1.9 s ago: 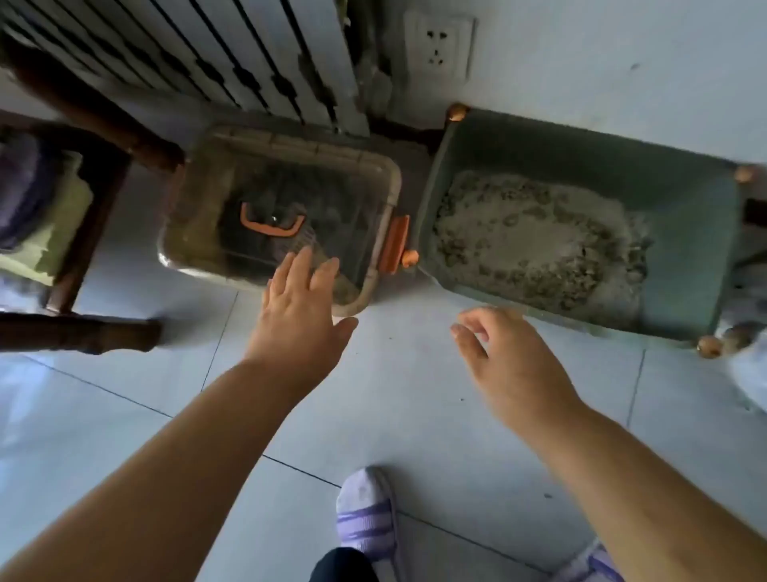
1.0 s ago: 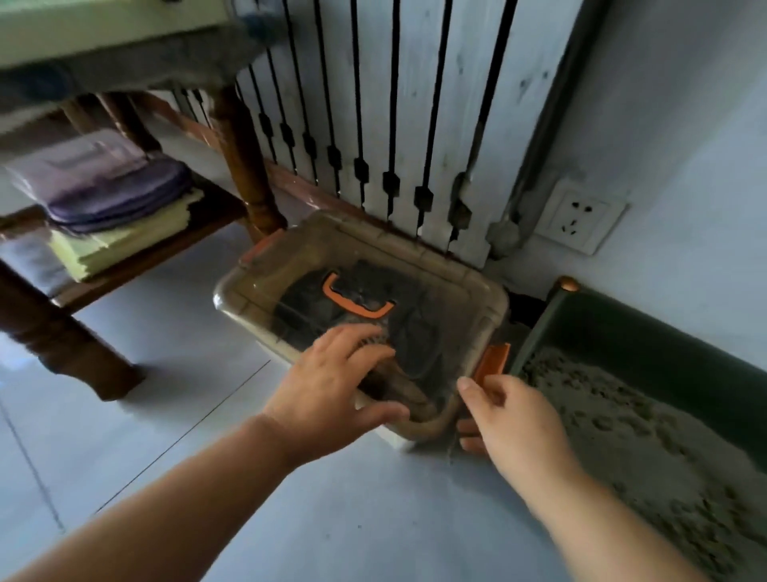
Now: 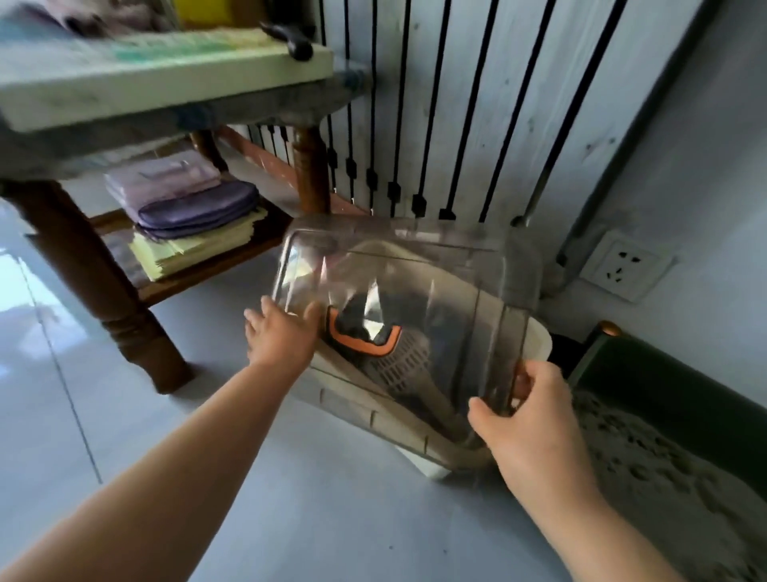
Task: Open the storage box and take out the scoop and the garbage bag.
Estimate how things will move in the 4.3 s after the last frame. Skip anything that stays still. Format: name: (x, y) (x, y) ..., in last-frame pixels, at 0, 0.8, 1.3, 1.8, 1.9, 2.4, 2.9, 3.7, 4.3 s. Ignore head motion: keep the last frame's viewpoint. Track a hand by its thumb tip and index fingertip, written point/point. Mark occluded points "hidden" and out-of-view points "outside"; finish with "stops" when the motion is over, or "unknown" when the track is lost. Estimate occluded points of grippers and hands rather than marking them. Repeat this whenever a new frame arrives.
translucent lid with orange handle: (393, 336) (365, 448) (368, 459) (365, 464) stops
cream slotted litter scoop: (416, 377) (416, 377) (416, 377) (414, 372) (418, 365) (600, 379) (686, 468) (707, 575) (697, 542)
black plastic garbage bag: (434, 326) (434, 326) (434, 326) (434, 326) (434, 326) (449, 330) (469, 334) outside (748, 537)
left hand: (321, 295)/(270, 298) (272, 307)/(268, 311) (303, 317)/(276, 303) (373, 319)/(362, 285) (377, 321)/(371, 289) (461, 339)/(441, 299) (623, 393)/(607, 342) outside outside
right hand: (463, 395)/(503, 362) outside/(432, 580) (487, 535)/(502, 570) (451, 403)/(441, 388) (452, 393)/(453, 380) (620, 463)/(634, 433) (755, 571)/(729, 568) outside outside

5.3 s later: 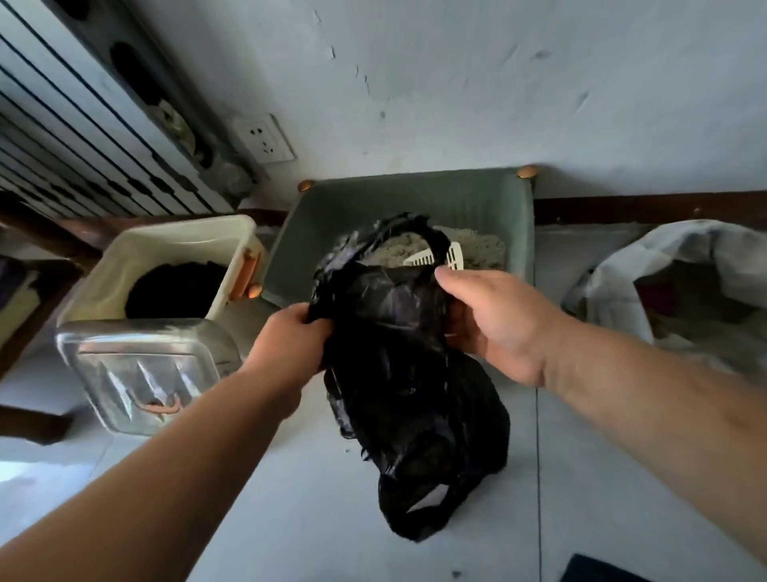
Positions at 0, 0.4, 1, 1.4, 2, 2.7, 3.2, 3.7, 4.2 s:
black plastic garbage bag: (407, 378) (359, 482) (375, 511) (395, 536) (388, 457) (389, 462) (364, 470) (369, 512) (399, 472)
left hand: (327, 328)/(345, 323) (288, 404)/(279, 350) (300, 439)/(306, 464) (357, 472)/(353, 403) (326, 393)/(359, 411) (292, 399)/(305, 413) (284, 387)/(309, 387) (332, 415)/(348, 440) (341, 464)/(317, 413)
right hand: (429, 270)/(405, 286) (398, 364)/(390, 384) (408, 482)/(421, 458) (424, 414)/(415, 423) (413, 431)/(432, 405) (430, 402)/(441, 412) (410, 537)/(416, 531) (397, 425)/(370, 399) (440, 376)/(426, 389)

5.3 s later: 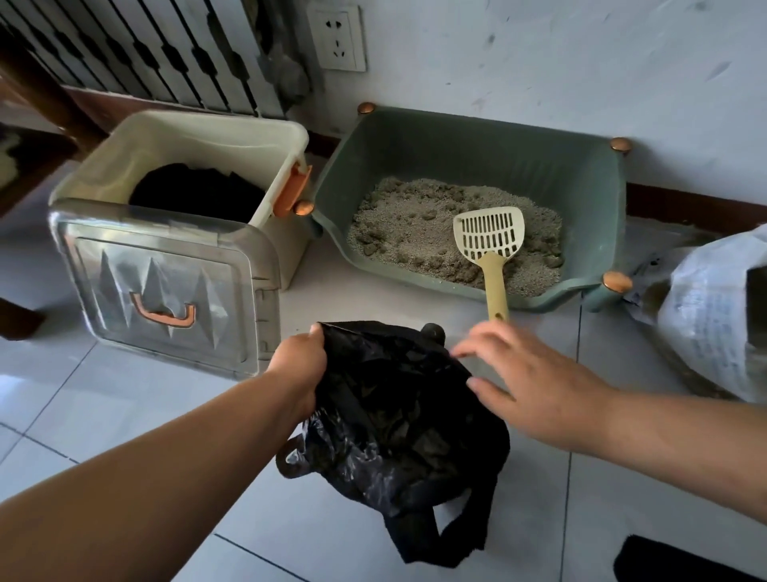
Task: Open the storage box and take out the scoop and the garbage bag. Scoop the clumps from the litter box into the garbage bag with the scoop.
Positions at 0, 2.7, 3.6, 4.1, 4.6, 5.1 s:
cream slotted litter scoop: (490, 257) (451, 249) (486, 271) (489, 273) (441, 306) (443, 324)
black plastic garbage bag: (401, 426) (411, 375) (405, 363) (400, 359) stops
left hand: (317, 321)/(335, 345) (314, 331)/(328, 345) (329, 318)/(333, 327) (316, 321)/(316, 334) (313, 319)/(312, 331) (320, 321)/(322, 329)
right hand: (465, 376)/(446, 342) (443, 267)/(442, 278) (492, 310)/(487, 319) (497, 315)/(493, 323) (483, 363)/(475, 368) (501, 382)/(494, 355)

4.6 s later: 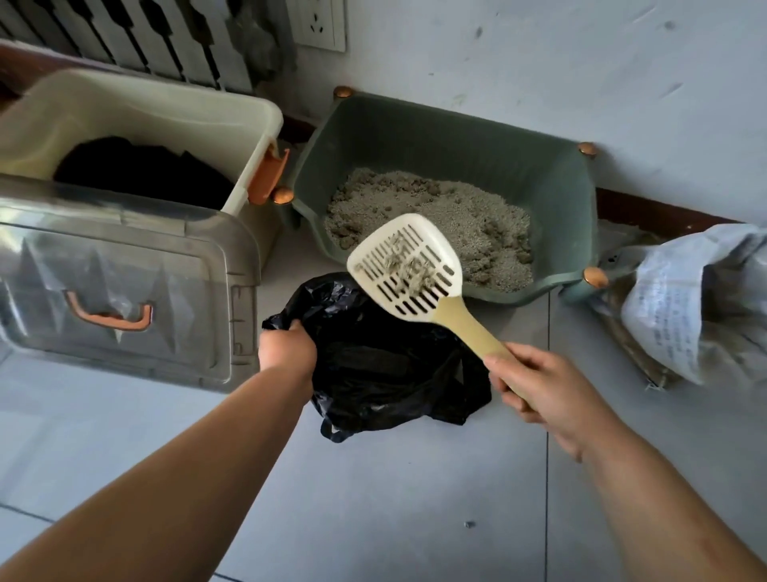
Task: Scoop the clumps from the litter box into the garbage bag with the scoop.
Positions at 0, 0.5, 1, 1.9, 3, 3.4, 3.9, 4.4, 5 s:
cream slotted litter scoop: (436, 302) (437, 320) (487, 284) (477, 259) (499, 256) (495, 266) (487, 284) (427, 365) (461, 273)
black plastic garbage bag: (383, 360) (383, 358) (382, 365) (380, 404) (377, 400) (380, 399) (380, 390) (368, 396) (373, 375)
left hand: (293, 318)/(288, 330) (301, 320)/(300, 328) (305, 333)/(306, 340) (303, 345)/(312, 356) (301, 352)/(308, 366) (304, 345)/(311, 359) (296, 339)/(303, 349) (275, 342)/(275, 351) (281, 340)/(281, 345)
right hand: (485, 359)/(477, 364) (502, 377)/(495, 350) (510, 294)/(496, 287) (485, 278)/(473, 283) (513, 304)/(506, 315) (510, 311)/(502, 325) (507, 333)/(498, 344) (490, 401)/(487, 402) (510, 314)/(504, 324)

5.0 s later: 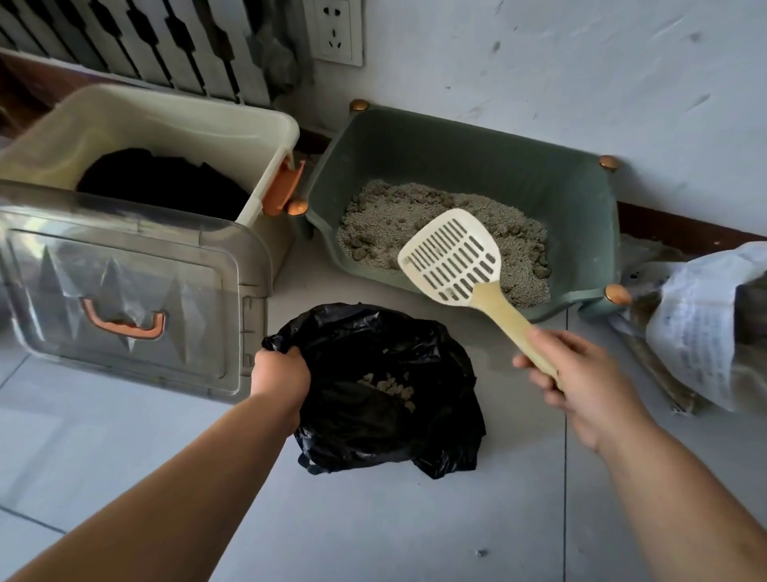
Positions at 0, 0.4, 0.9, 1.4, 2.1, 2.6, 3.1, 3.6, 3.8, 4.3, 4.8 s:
cream slotted litter scoop: (476, 288) (473, 267) (405, 263) (405, 228) (447, 219) (458, 247) (445, 329) (438, 338) (474, 284) (439, 242) (429, 225)
left hand: (291, 352)/(291, 357) (301, 344)/(303, 349) (305, 338)/(307, 345) (297, 344)/(298, 350) (300, 343)/(303, 348) (316, 339)/(319, 346) (301, 329)/(306, 345) (305, 326)/(312, 336) (311, 323)/(320, 335) (317, 319)/(325, 333) (310, 325)/(320, 338)
right hand: (527, 332)/(521, 342) (516, 272)/(503, 275) (443, 276)/(439, 283) (438, 247)/(435, 252) (480, 251)/(475, 253) (495, 282)/(492, 284) (508, 374)/(502, 353) (508, 379)/(501, 352) (525, 328)/(516, 324) (444, 255)/(440, 256) (427, 251)/(426, 253)

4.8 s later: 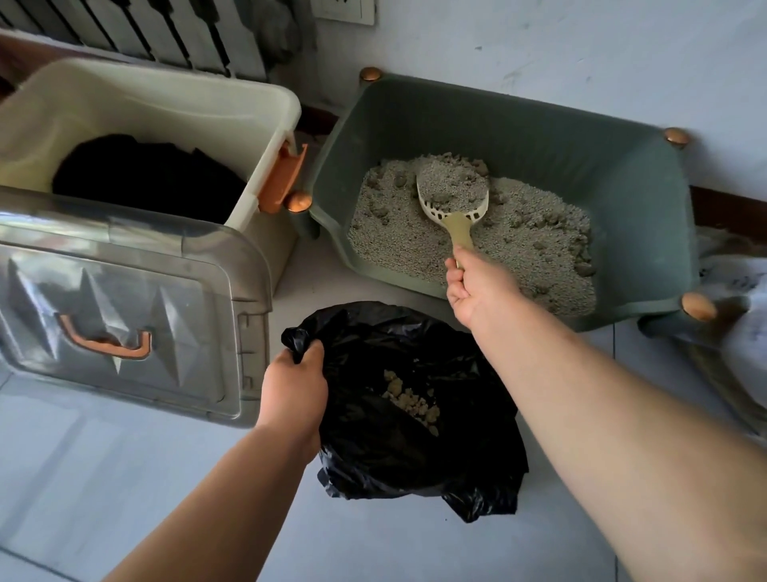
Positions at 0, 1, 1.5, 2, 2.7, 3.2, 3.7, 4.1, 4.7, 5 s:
cream slotted litter scoop: (455, 218) (513, 224) (507, 262) (476, 353) (550, 308) (572, 268) (556, 247) (558, 236) (548, 261) (548, 268)
left hand: (319, 341)/(330, 355) (329, 343)/(339, 355) (329, 340)/(341, 355) (321, 353)/(333, 352) (326, 345)/(340, 350) (339, 335)/(349, 338) (336, 336)/(343, 340) (332, 342)/(342, 344) (340, 342)/(349, 348) (339, 347)/(352, 351)
right hand: (453, 249)/(452, 252) (514, 273)/(512, 270) (521, 307)/(520, 306) (539, 427)/(536, 388) (568, 349)/(556, 340) (561, 291)/(574, 273) (546, 272)/(537, 272) (553, 275)/(546, 275) (552, 305)/(543, 308) (551, 320)/(544, 324)

